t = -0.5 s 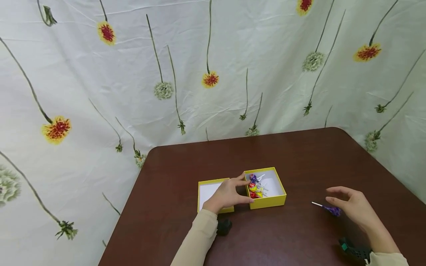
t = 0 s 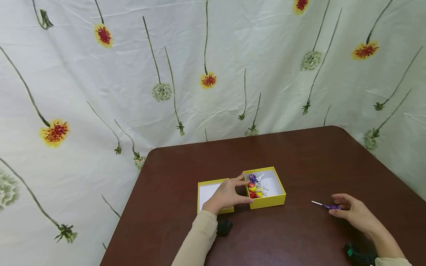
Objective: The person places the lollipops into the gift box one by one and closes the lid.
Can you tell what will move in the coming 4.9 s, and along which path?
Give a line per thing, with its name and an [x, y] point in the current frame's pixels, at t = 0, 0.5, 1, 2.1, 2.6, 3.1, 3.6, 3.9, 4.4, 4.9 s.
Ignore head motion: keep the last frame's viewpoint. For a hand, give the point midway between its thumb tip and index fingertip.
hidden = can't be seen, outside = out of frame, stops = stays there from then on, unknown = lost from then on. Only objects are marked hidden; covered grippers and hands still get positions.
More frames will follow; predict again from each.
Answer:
purple lollipop: [330, 208] [330, 207] [330, 207] [318, 196] [306, 188] [300, 184] [293, 180] [289, 178] [284, 175] [275, 174]
right hand: [321, 202] [321, 206] [321, 208] [311, 195] [299, 185] [294, 181] [285, 175] [280, 174] [275, 171] [265, 173]

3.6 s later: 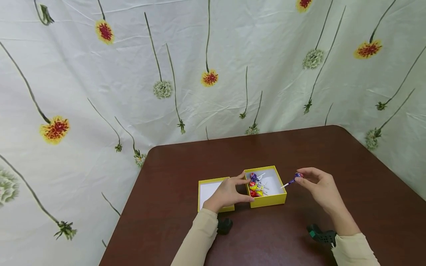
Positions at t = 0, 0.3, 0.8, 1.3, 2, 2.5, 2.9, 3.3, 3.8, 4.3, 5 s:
purple lollipop: [294, 179] [290, 177] [285, 174] [276, 173] [266, 174] [261, 175] [256, 176] stops
right hand: [287, 174] [282, 173] [276, 170] [267, 172] [256, 171] [250, 173] [246, 174] [244, 175] [243, 175] [243, 176] [235, 173]

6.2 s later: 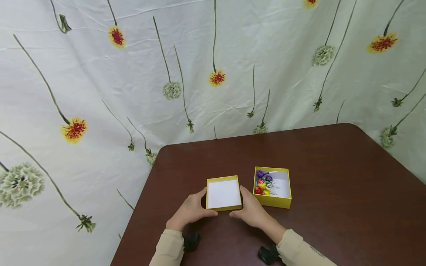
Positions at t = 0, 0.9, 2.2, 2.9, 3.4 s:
yellow gift box lid: [224, 194] [222, 195] [235, 165] [269, 168] [272, 176]
left hand: [206, 198] [205, 200] [211, 164] [245, 173] [251, 182]
right hand: [225, 199] [227, 201] [245, 167] [272, 171] [276, 179]

